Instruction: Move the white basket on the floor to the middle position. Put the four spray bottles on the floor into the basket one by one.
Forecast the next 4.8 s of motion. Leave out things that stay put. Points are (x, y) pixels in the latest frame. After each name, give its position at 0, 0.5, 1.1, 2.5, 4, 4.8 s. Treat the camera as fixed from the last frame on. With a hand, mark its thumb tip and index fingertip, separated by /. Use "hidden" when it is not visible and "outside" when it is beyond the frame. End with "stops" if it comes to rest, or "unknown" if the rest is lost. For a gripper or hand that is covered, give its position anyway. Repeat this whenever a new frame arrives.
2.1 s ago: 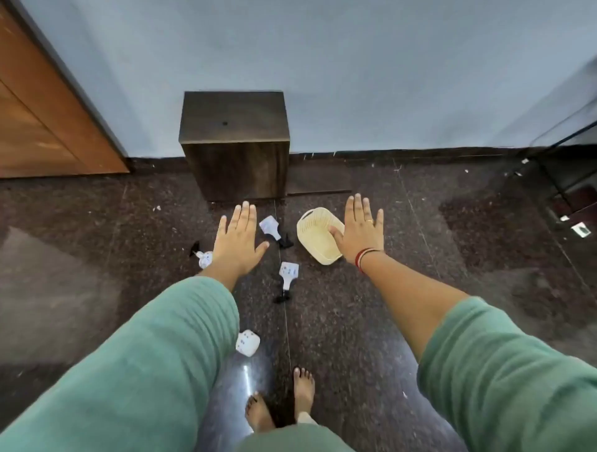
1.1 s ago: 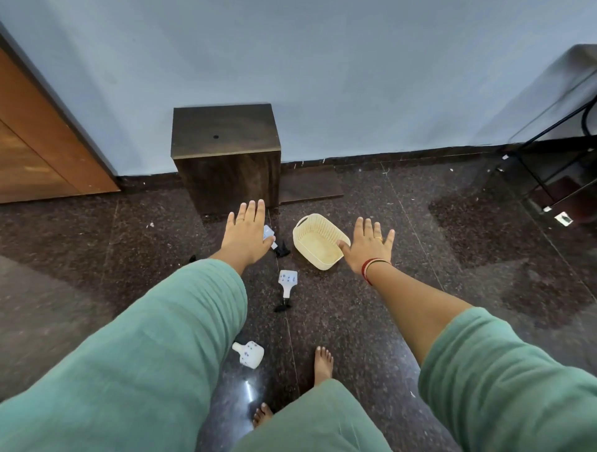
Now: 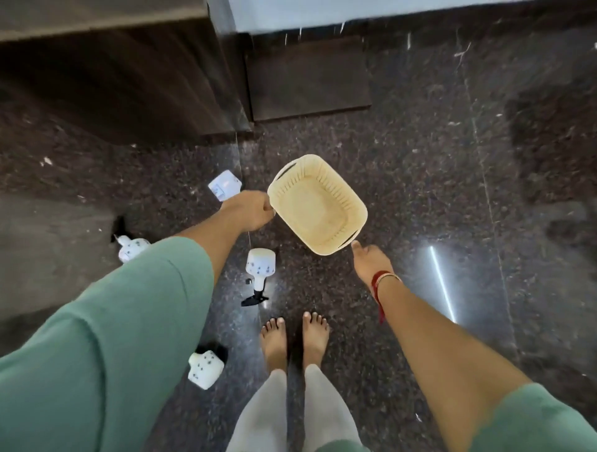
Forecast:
cream plastic basket: (317, 205) (319, 202) (317, 205) (309, 209) (188, 283) (189, 281)
white spray bottle with black trigger: (260, 269) (260, 269) (260, 269) (260, 269) (260, 269) (277, 267)
left hand: (274, 210)/(267, 212) (284, 198)/(269, 176) (270, 290)/(270, 286) (257, 224)/(254, 215) (172, 323)/(142, 321) (223, 302)/(228, 280)
right hand: (355, 240)/(362, 254) (341, 242)/(360, 237) (344, 241)/(359, 233) (350, 230)/(353, 223) (235, 251)/(246, 259) (277, 288)/(267, 286)

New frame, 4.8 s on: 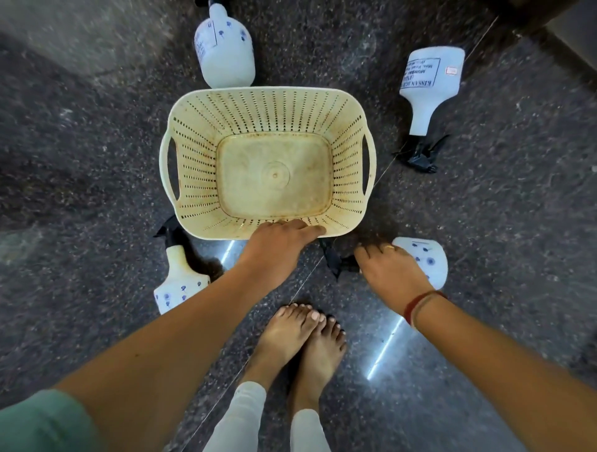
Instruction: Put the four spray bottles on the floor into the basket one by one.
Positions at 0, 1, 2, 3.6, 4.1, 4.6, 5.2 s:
cream plastic basket: (271, 165) (314, 197) stops
white spray bottle with black trigger: (415, 261) (368, 216) (330, 240) (330, 240) (330, 240) (330, 240) (336, 234)
white spray bottle with black trigger: (179, 282) (179, 282) (179, 282) (313, 174) (282, 218) stops
left hand: (292, 237)/(326, 214) (327, 273)/(360, 252) (220, 259)/(191, 230) (294, 185)/(284, 190) (270, 249)/(258, 212) (282, 216)/(268, 207) (283, 219)/(269, 214)
right hand: (381, 285)/(368, 270) (368, 227)/(376, 194) (333, 271)/(339, 226) unknown

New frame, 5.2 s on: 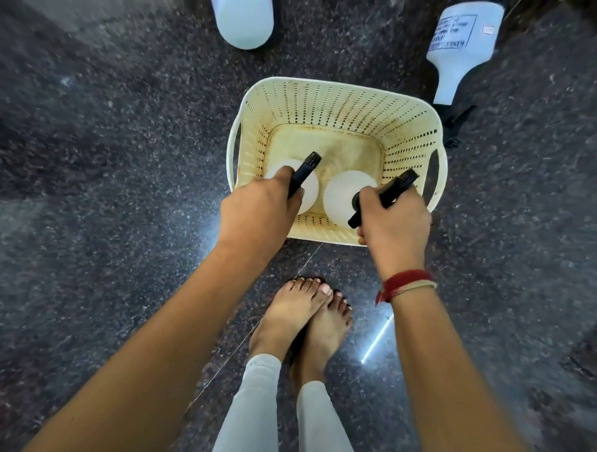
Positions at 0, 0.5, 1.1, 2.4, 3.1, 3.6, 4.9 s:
white spray bottle with black trigger: (354, 199) (365, 198) (366, 204) stops
white labelled spray bottle with price sticker: (461, 48) (461, 48) (461, 48) hidden (365, 134) (356, 143) (364, 140)
white spray bottle with black trigger: (243, 17) (243, 17) (243, 17) (243, 17) (243, 17) (243, 17) outside
left hand: (297, 181)/(283, 177) (310, 187)/(278, 171) (334, 32)/outside unknown
right hand: (365, 189)/(371, 197) (367, 175)/(385, 192) (446, 77)/(491, 104) unknown

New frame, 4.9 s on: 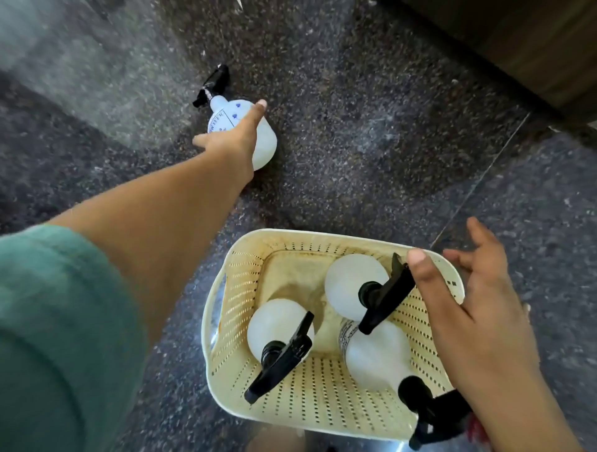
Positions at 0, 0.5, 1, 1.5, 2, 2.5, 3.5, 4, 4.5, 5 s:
white spray bottle with black trigger: (384, 362) (384, 362) (384, 362) (384, 362) (384, 362) (384, 362) (384, 362) (389, 378) (347, 368) (348, 385)
white spray bottle with black trigger: (280, 336) (280, 336) (280, 336) (270, 352) (270, 355) (275, 359) (280, 396) (280, 396) (280, 396) (280, 376)
white labelled spray bottle with price sticker: (360, 288) (360, 288) (360, 288) (360, 288) (360, 288) (360, 288) (360, 288) (360, 288) (360, 288) (364, 306)
white spray bottle with black trigger: (238, 129) (208, 132) (308, 297) (292, 346) (278, 306) (278, 310) (297, 313) (306, 298) (314, 302) (306, 314)
left hand: (262, 96)/(205, 135) (251, 158)/(185, 125) (341, 334)/(270, 240) (307, 434)/(270, 356) (269, 384)/(248, 377) (274, 378)/(248, 375) (320, 407)/(254, 343) (326, 270)/(287, 248) (334, 290)/(319, 258) (273, 371)/(264, 343)
right hand: (421, 256)/(464, 206) (474, 168)/(478, 130) unknown

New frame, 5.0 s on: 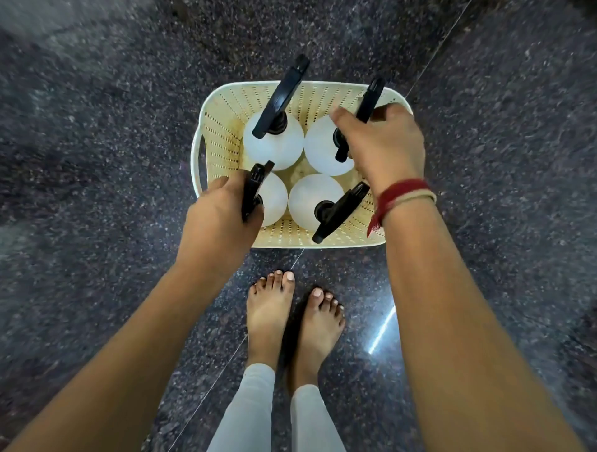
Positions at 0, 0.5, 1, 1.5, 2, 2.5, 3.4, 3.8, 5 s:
white labelled spray bottle with price sticker: (331, 144) (347, 146) (352, 146) stops
white spray bottle with black trigger: (274, 137) (274, 137) (296, 145) (302, 144) (294, 143) (294, 143) (308, 142) (295, 141) (291, 144)
left hand: (258, 202)/(248, 184) (264, 211)/(254, 194) (309, 126)/(289, 106) (310, 126)/(308, 91) (309, 212)/(261, 166) (260, 207)/(256, 191) (310, 109)/(285, 109) (312, 103)/(244, 105) (209, 183)/(218, 167)
right hand: (338, 102)/(359, 117) (368, 118)/(361, 137) (322, 173)/(344, 177) (341, 182)/(346, 191) (313, 181)/(340, 188) (312, 193)/(326, 193) (355, 138)/(364, 151) (420, 143)/(426, 152) (384, 204)/(385, 182)

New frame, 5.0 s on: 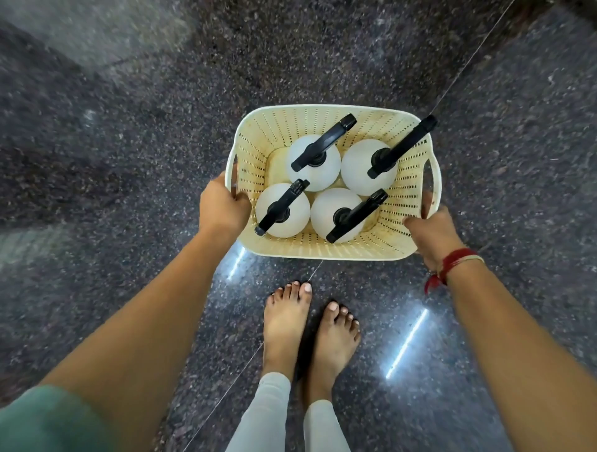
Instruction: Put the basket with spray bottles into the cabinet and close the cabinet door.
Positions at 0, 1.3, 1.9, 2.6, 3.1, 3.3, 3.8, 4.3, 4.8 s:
cream plastic basket: (332, 183) hidden hidden outside outside outside outside outside outside
white spray bottle with black trigger: (339, 215) hidden outside outside outside outside outside outside outside
white spray bottle with black trigger: (283, 211) hidden hidden outside outside outside outside outside outside
white labelled spray bottle with price sticker: (371, 166) hidden hidden outside outside outside outside outside outside
white spray bottle with black trigger: (313, 161) hidden hidden outside outside outside outside outside outside

